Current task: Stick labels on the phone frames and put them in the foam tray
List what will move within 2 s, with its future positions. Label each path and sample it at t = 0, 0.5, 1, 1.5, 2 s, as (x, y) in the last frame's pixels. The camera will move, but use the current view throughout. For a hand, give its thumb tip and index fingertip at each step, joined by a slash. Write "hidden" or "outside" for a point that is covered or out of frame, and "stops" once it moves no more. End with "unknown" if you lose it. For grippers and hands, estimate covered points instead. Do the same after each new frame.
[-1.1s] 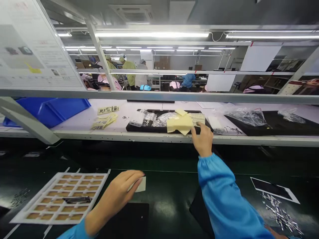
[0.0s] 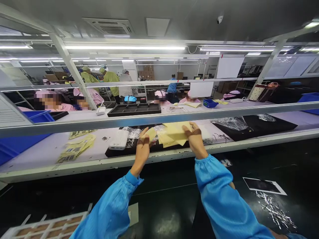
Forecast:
bunch of yellow backing sheets: (169, 134) (147, 141) (145, 145) (146, 148) (140, 157)
left hand: (150, 134)/(151, 129) (146, 140)/(145, 136) (144, 143)/(142, 138) (141, 146)/(147, 141) (139, 155)/(140, 148)
right hand: (182, 126)/(183, 122) (169, 119)/(170, 118) (170, 116)/(172, 113) (157, 154)/(147, 151) (182, 138)/(179, 134)

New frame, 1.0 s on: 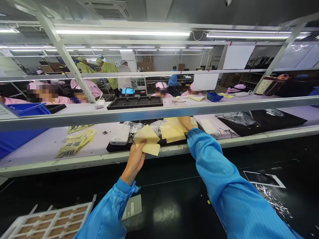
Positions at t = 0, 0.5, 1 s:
bunch of yellow backing sheets: (148, 140) (149, 143) (143, 152)
left hand: (146, 138)/(144, 133) (144, 141)/(150, 136) (141, 151)/(142, 143)
right hand: (173, 110)/(175, 107) (160, 149)/(150, 147) (186, 133)/(183, 128)

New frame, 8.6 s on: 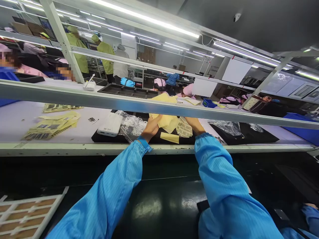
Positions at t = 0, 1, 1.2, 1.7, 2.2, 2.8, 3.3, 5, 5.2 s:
bunch of yellow backing sheets: (165, 114) (165, 115) (165, 115) (163, 115) (163, 116) (144, 111) (146, 120) hidden hidden
folded yellow backing sheet: (170, 137) (170, 137) (170, 137) (170, 137) (170, 137) (170, 137) (170, 137) (179, 136) (175, 163)
left hand: (164, 113)/(161, 109) (165, 114)/(163, 115) (165, 114)/(163, 115) (163, 113)/(161, 114) (163, 111)/(160, 111) (151, 107)/(146, 107) (143, 116)/(139, 113) unknown

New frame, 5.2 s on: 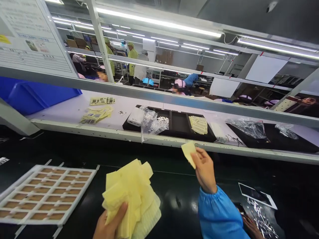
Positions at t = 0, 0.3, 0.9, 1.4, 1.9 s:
bunch of yellow backing sheets: hidden (143, 201) (171, 225) outside outside
folded yellow backing sheet: (189, 153) (179, 211) hidden hidden hidden
right hand: (194, 152)/(193, 149) (182, 207)/(182, 207) (176, 235)/(179, 228) outside outside

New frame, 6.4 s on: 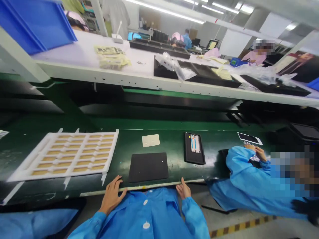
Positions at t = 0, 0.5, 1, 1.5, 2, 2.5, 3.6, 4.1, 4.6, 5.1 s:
phone frame with blue strips: (195, 143) (195, 143) (194, 143) (157, 169) (138, 146) (143, 139) (149, 162) (148, 165) (150, 164) (150, 163)
left hand: (126, 188)/(123, 182) (126, 185)/(124, 184) (124, 186)/(124, 182) (154, 173)/(150, 161) (138, 145)/(141, 142) (142, 137)/(145, 134) (146, 165)/(150, 160) (149, 168)/(152, 166) (150, 164)/(151, 163) (150, 164)/(151, 164)
right hand: (181, 175)/(179, 176) (198, 150)/(202, 150) (196, 146)/(200, 145) (161, 182)/(167, 179) (164, 153)/(162, 154) (149, 139)/(150, 136) (164, 170)/(166, 169) (153, 167)/(152, 165) (158, 165)/(156, 163) (157, 165)/(156, 164)

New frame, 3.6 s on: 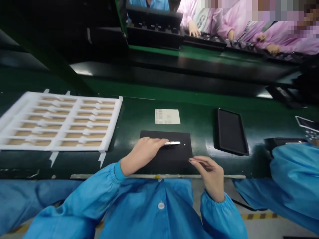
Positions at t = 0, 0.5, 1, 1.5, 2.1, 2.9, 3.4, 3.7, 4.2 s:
phone frame with blue strips: (164, 143) (163, 148) (166, 146) (167, 146) (168, 148) (156, 137) (162, 144) (158, 150) (156, 151)
left hand: (159, 147)/(167, 140) (166, 153)/(170, 150) (166, 147)/(169, 146) (167, 146)/(168, 146) (163, 152)/(169, 150) (161, 131)/(163, 130) (162, 143)/(167, 140) (159, 150)/(161, 147) (158, 151)/(161, 149)
right hand: (191, 159)/(192, 157) (171, 151)/(171, 148) (179, 150)/(178, 146) (178, 149)/(177, 148) (178, 153)/(170, 151) (165, 119)/(166, 121) (172, 137)/(178, 133) (168, 150)/(167, 148) (164, 150)/(161, 149)

